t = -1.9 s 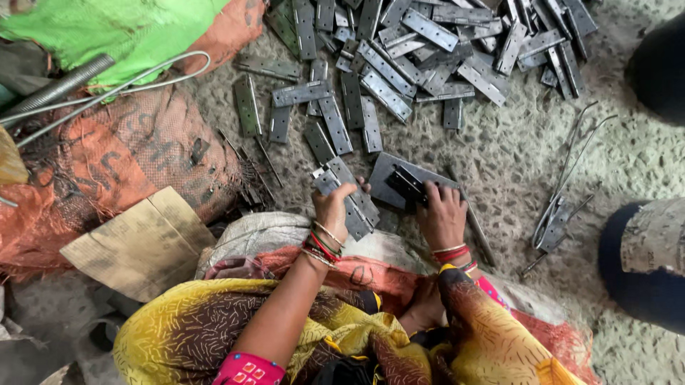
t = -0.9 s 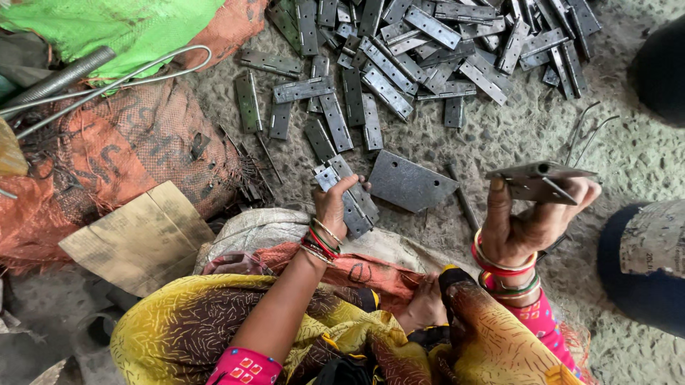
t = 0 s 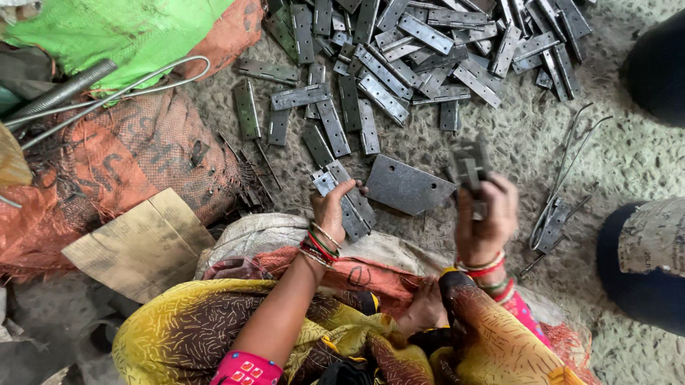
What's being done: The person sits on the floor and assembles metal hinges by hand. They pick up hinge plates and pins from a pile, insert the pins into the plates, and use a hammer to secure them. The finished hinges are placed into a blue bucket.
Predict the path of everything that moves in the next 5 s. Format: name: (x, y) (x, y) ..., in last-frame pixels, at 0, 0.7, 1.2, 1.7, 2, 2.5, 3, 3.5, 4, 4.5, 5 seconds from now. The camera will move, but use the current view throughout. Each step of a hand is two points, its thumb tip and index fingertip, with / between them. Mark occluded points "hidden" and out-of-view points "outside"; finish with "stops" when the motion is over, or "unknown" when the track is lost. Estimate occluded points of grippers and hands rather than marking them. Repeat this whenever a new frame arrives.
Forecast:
dark steel hinge with pin: (471, 168) (418, 180) (509, 151) (476, 156) (425, 184) (437, 179) (428, 178) (406, 180) (413, 177) stops
metal hammering rod: (464, 221) (464, 221) hidden hidden hidden hidden hidden hidden (466, 207) (479, 187) (428, 185)
right hand: (456, 188)/(466, 182) (429, 195)/(436, 191) (480, 172)/(481, 165) (456, 176)/(455, 172) (434, 191)/(434, 196) (451, 188)/(437, 193) (443, 191)/(438, 192) (437, 178)/(436, 163) (467, 220)/(485, 217) (486, 206)/(482, 209) (449, 205)/(455, 206)

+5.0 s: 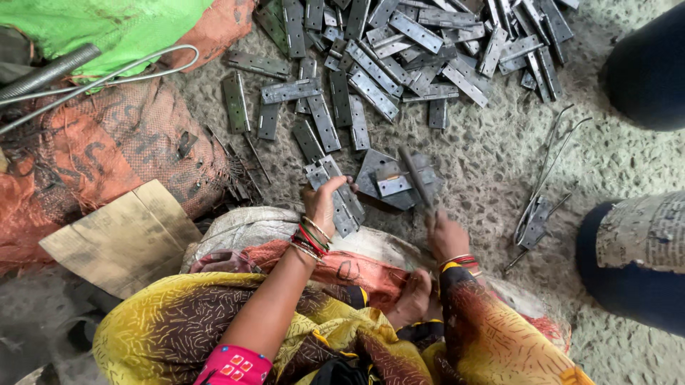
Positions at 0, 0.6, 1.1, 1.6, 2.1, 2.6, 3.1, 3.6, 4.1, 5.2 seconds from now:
stack of steel hinges: (336, 195) (335, 194) (332, 194) (341, 193) (352, 190) (399, 167) (401, 166) (400, 175) (407, 175) (405, 172)
dark steel hinge with pin: (405, 178) (405, 178) (392, 173) (354, 173) hidden hidden hidden hidden hidden hidden
metal hammering rod: (418, 184) (451, 169) (459, 175) (459, 175) (459, 175) (451, 171) (463, 160) (414, 172) (511, 165) (467, 169)
left hand: (343, 178)/(339, 180) (343, 177)/(340, 179) (340, 178)/(342, 178) (342, 171)/(344, 174) (367, 179)/(359, 168) (409, 169)/(399, 152) (412, 170)/(402, 153) (414, 175)/(404, 161) stops
right hand: (439, 205)/(444, 206) (447, 201)/(466, 185) (409, 176)/(418, 162) (375, 185)/(377, 186) (404, 194)/(416, 194) (460, 204)/(474, 202) (475, 185)/(466, 194) (443, 208)/(447, 213) (490, 224)/(478, 216) (464, 217)/(462, 221)

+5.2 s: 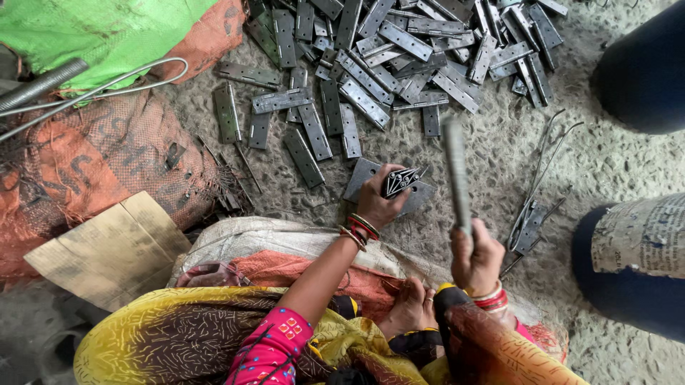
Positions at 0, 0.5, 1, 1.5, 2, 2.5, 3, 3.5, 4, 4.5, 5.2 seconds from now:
stack of steel hinges: (399, 182) (401, 183) (403, 182) (400, 184) (402, 181) (388, 174) (445, 229) outside outside hidden hidden
metal hammering rod: (459, 180) (451, 182) (458, 166) (410, 189) (438, 177) (447, 206) (432, 193) stops
left hand: (409, 186)/(404, 172) (409, 187)/(404, 172) (410, 186)/(404, 171) (411, 187)/(405, 171) (411, 187)/(403, 171) (404, 180)/(397, 172) (444, 214)/(450, 212) (458, 197)/(463, 192) (450, 205)/(452, 193) (483, 214)/(490, 174) (276, 126)/(277, 117)
right hand: (457, 228)/(454, 232) (452, 227)/(451, 233) (458, 216)/(457, 226) (436, 231)/(438, 238) (451, 223)/(453, 232) (462, 235)/(471, 235) (452, 248)/(447, 231) outside outside outside (358, 124)/(380, 115)

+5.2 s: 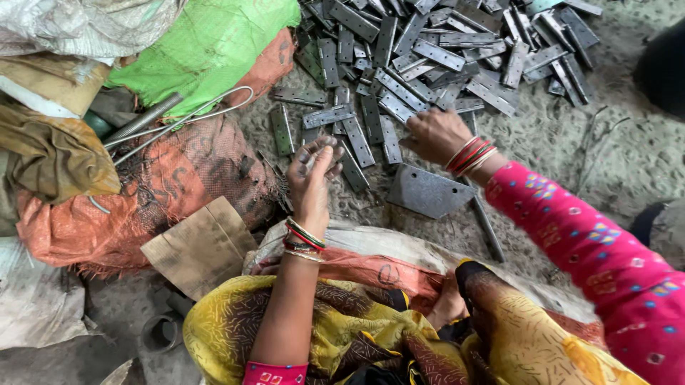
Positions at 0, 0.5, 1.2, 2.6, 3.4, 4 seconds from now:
greenish steel hinge: (352, 169) (346, 158) (345, 143) (329, 170) (337, 172) (345, 176)
folded steel hinge: (359, 141) (359, 141) (359, 141) (365, 136) (413, 176) hidden
left hand: (329, 150)/(328, 142) (331, 140)/(331, 134) (322, 140)/(322, 139) (322, 151)/(334, 148) (341, 154)/(343, 153) (346, 160)/(351, 155)
right hand: (399, 142)/(420, 133) (353, 177)/(361, 160) (362, 143)/(362, 145) (368, 138)/(372, 134) (416, 179)/(420, 173) (375, 124)/(389, 119)

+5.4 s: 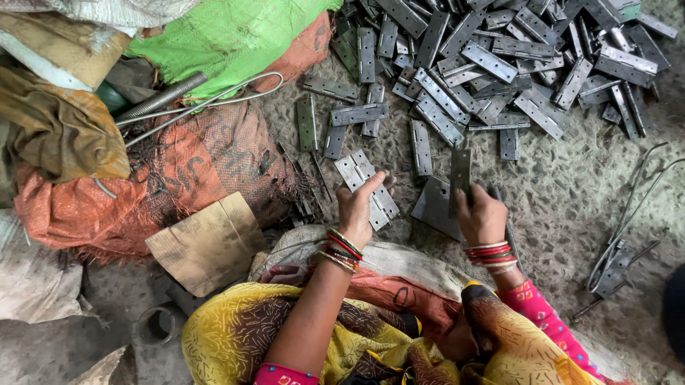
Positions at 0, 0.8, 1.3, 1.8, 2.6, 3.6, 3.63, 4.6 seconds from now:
greenish steel hinge: (367, 190) (372, 191) (379, 193) (371, 198) (366, 197) (389, 199) (389, 200) (376, 200)
dark folded steel hinge: (460, 176) (412, 194) hidden hidden hidden hidden hidden hidden
silver folded steel hinge: (422, 148) (422, 148) (422, 148) (419, 142) (453, 202) (403, 206) (401, 205) hidden
left hand: (381, 175)/(373, 177) (393, 179)/(389, 183) (390, 180)/(394, 179) (382, 183)/(384, 179) (377, 181)/(370, 187) (392, 184)/(385, 192) (393, 186)/(387, 190) (387, 186)/(387, 185)
right hand: (454, 194)/(459, 191) (422, 198)/(422, 190) (425, 156)/(439, 159) (413, 163)/(437, 151) (450, 223)/(456, 195) (445, 175)/(444, 167) (447, 169)/(447, 164) (456, 137)/(461, 128)

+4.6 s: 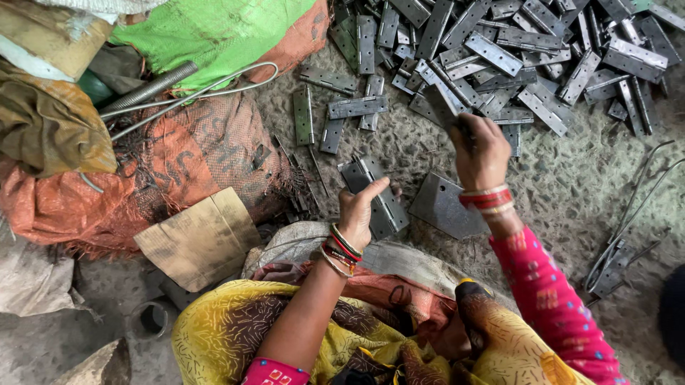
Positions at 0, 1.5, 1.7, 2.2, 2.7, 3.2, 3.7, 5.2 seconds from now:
grey folded steel hinge: (512, 139) (509, 132) (503, 149) (571, 147) (473, 195) (466, 180) (583, 158) (434, 184)
right hand: (456, 132)/(461, 123) (498, 145)/(523, 138) (495, 160)/(514, 159) (551, 187)/(554, 179) (460, 230)/(485, 219) (463, 189)/(484, 185) (550, 184)/(568, 171) (433, 201)/(447, 181)

